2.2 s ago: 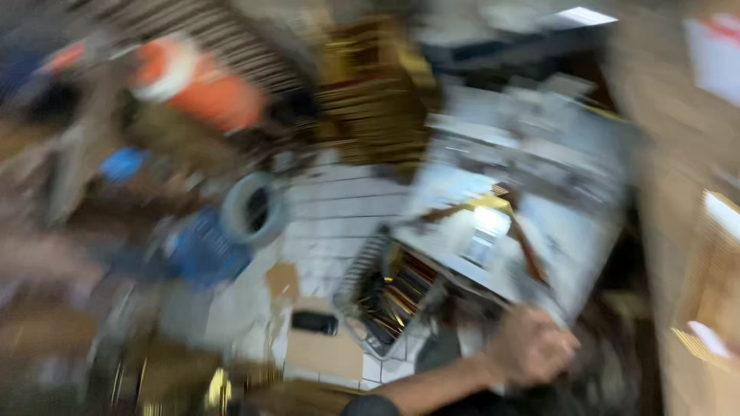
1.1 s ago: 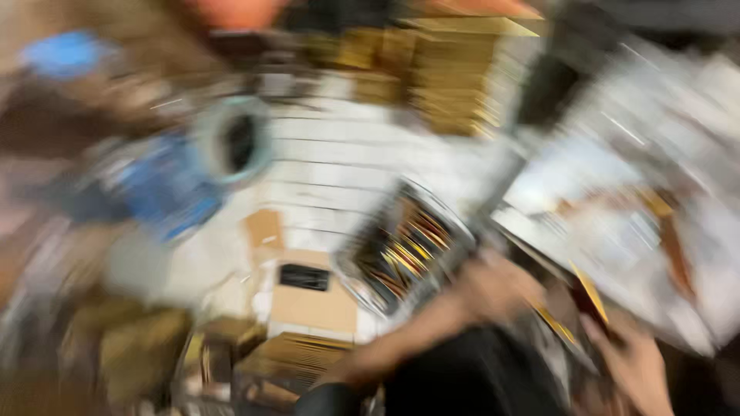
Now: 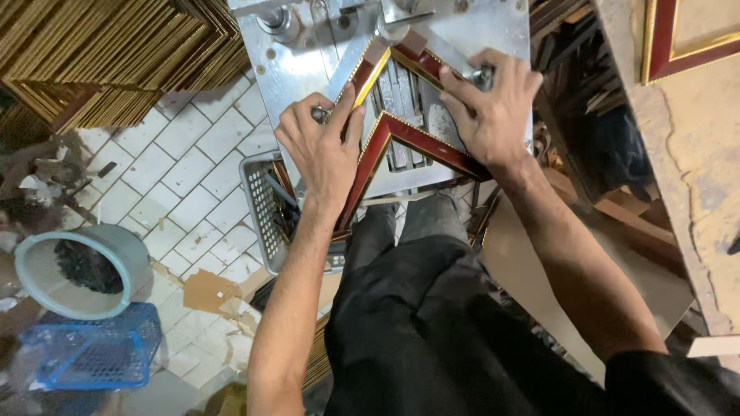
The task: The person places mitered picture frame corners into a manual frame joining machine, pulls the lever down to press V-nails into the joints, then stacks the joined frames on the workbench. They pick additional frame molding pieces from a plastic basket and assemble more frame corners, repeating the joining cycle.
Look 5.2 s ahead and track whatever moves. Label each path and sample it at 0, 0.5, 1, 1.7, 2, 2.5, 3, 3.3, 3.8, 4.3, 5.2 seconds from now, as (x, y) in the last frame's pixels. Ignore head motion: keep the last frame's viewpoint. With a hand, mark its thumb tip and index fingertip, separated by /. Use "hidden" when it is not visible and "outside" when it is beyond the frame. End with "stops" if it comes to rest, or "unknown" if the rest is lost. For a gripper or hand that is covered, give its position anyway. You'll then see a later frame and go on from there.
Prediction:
red and gold frame assembly: (385, 125) (385, 125) (398, 114) (405, 130) (405, 138) (404, 191) (411, 149) (408, 126) (403, 137) (655, 146) outside
red and gold molding strip: (363, 79) (363, 76) (377, 108) hidden hidden hidden hidden hidden hidden hidden hidden
red and gold molding strip: (428, 65) (424, 66) (442, 87) hidden hidden hidden hidden hidden hidden hidden hidden
left hand: (362, 111)/(352, 87) (365, 107)/(352, 88) (424, 167)/(429, 141) (367, 111)/(354, 95) (357, 120)/(336, 100) (328, 198)/(324, 186) (359, 136)/(346, 114) (365, 107)/(352, 89) (355, 117)/(331, 85) (450, 192)/(444, 169) (723, 210)/outside
right hand: (451, 103)/(450, 85) (440, 97)/(443, 76) (441, 111)/(444, 94) (443, 100)/(440, 77) (453, 102)/(449, 78) (445, 174)/(475, 150) (467, 139)/(475, 112) (454, 102)/(454, 78) (443, 108)/(462, 70) (652, 195)/(672, 185) outside

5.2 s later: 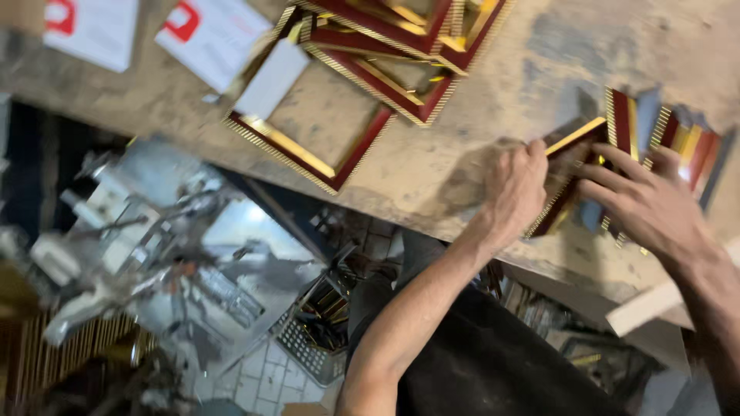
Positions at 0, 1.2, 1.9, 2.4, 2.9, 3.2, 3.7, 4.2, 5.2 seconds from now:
red and gold frame assembly: (567, 150) (206, 268) (206, 257) (203, 260) (190, 265) (190, 265) (190, 265) (190, 265) (219, 299)
red and gold molding strip: (557, 202) (254, 245) (235, 245) (227, 257) (233, 261) (233, 261) (233, 261) (233, 261) hidden
red and gold molding strip: hidden hidden hidden hidden (567, 123) (540, 119) (336, 265) (294, 341) (210, 297)
red and gold molding strip: hidden hidden hidden hidden (597, 111) (564, 116) (341, 268) (322, 341) (261, 272)
left hand: (531, 176)/(534, 154) (227, 286)/(206, 282) (222, 286)/(205, 284) (207, 297)/(191, 294) (222, 303)/(204, 314) (328, 269)/(305, 275) (336, 270)/(347, 244) (273, 339)/(299, 321) (219, 322)/(204, 315)
right hand: (599, 198)/(573, 188) (285, 255)/(270, 244) (259, 252)/(242, 243) (240, 271)/(241, 253) (529, 151)/(600, 126) (545, 167)/(562, 128) (360, 277)/(335, 258) (319, 314)/(311, 309) (297, 273)/(280, 266)

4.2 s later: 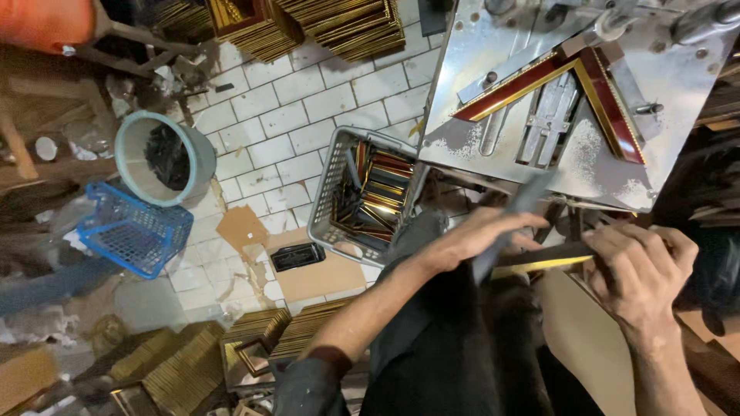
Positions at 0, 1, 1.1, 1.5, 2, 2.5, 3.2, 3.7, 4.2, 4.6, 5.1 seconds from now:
red and gold frame assembly: (580, 60) (541, 123) (546, 127) (546, 127) (546, 127) (507, 175) (538, 141) (525, 177) (543, 140) (529, 148) (527, 192)
red and gold molding strip: (511, 225) (510, 107) (510, 106) (527, 86) (531, 86) (544, 131) hidden hidden hidden hidden hidden
red and gold molding strip: (543, 258) (575, 149) (615, 127) (588, 95) (591, 96) (582, 238) hidden hidden hidden hidden hidden
left hand: (512, 205)/(525, 216) (473, 131)/(480, 112) (481, 131)/(488, 109) (512, 110)/(514, 86) (510, 109)/(511, 89) (487, 179)/(496, 160) (517, 108)/(514, 90) (498, 84)/(493, 55) (496, 126)/(489, 116) (516, 107)/(510, 87) (487, 195)/(475, 167)
right hand: (596, 244)/(595, 232) (596, 189)/(606, 168) (611, 181)/(625, 163) (593, 134)/(603, 113) (588, 129)/(599, 111) (583, 173)/(584, 143) (592, 131)/(607, 109) (506, 139)/(514, 118) (592, 160)/(603, 156) (604, 149)/(612, 151) (558, 251)/(572, 245)

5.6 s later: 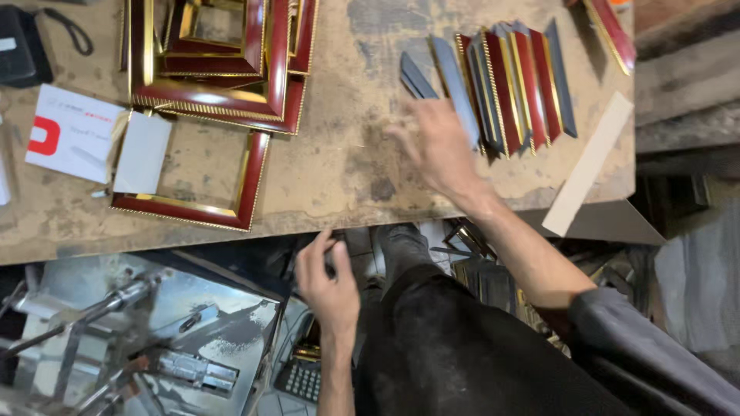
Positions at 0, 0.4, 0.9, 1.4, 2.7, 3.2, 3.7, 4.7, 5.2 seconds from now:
red and gold molding strip: (416, 79) (418, 92) (345, 261) outside (149, 378) (160, 381) (159, 387) (150, 399) (150, 399)
red and gold molding strip: (423, 83) (429, 95) (362, 251) (210, 329) (175, 329) (171, 338) (179, 332) stops
left hand: (337, 248)/(324, 232) (397, 182)/(382, 155) (323, 265)/(318, 248) (222, 403)/(194, 406) (186, 367)/(166, 371) (180, 376)/(163, 378) (181, 408)/(167, 411) (283, 357)/(263, 358) (286, 396)/(268, 393)
right hand: (385, 132)/(400, 99) (428, 132)/(433, 92) (343, 234)/(329, 240) (235, 331)/(211, 327) (203, 326)/(183, 320) (194, 336)/(180, 324) (449, 128)/(484, 92) unknown

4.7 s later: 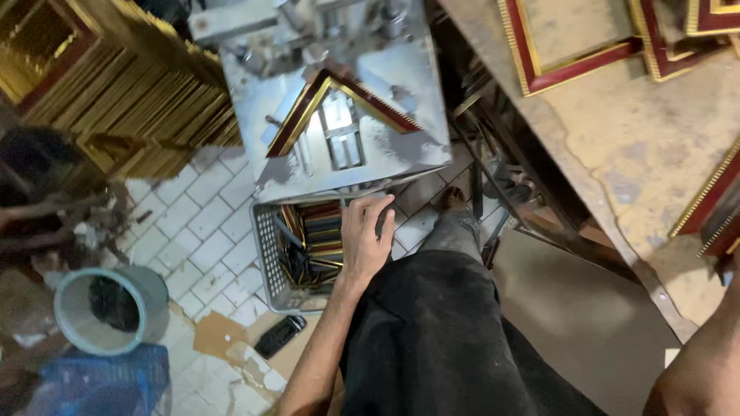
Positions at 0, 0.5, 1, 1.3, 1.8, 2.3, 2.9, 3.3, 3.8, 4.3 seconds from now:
red and gold molding strip: (297, 116) (297, 116) (297, 116) (297, 116) (297, 116) (298, 129) (323, 175) stops
red and gold molding strip: (372, 104) (372, 104) (372, 104) (372, 104) (372, 104) (350, 99) (370, 145) stops
red and gold molding strip: hidden hidden (632, 211) (393, 198) (343, 233) (268, 157) (312, 128) (310, 126) (310, 126) (320, 114)
red and gold molding strip: hidden hidden (640, 204) (414, 199) (398, 200) (368, 109) (405, 112) (375, 97) stops
left hand: (392, 212)/(389, 196) (353, 237)/(349, 219) (397, 230)/(391, 203) (418, 207)/(422, 196) (344, 224)/(346, 222) (270, 182)/(259, 168) (312, 158)/(308, 135) (240, 202)/(226, 182) (255, 217)/(242, 207) (322, 141)/(312, 122)

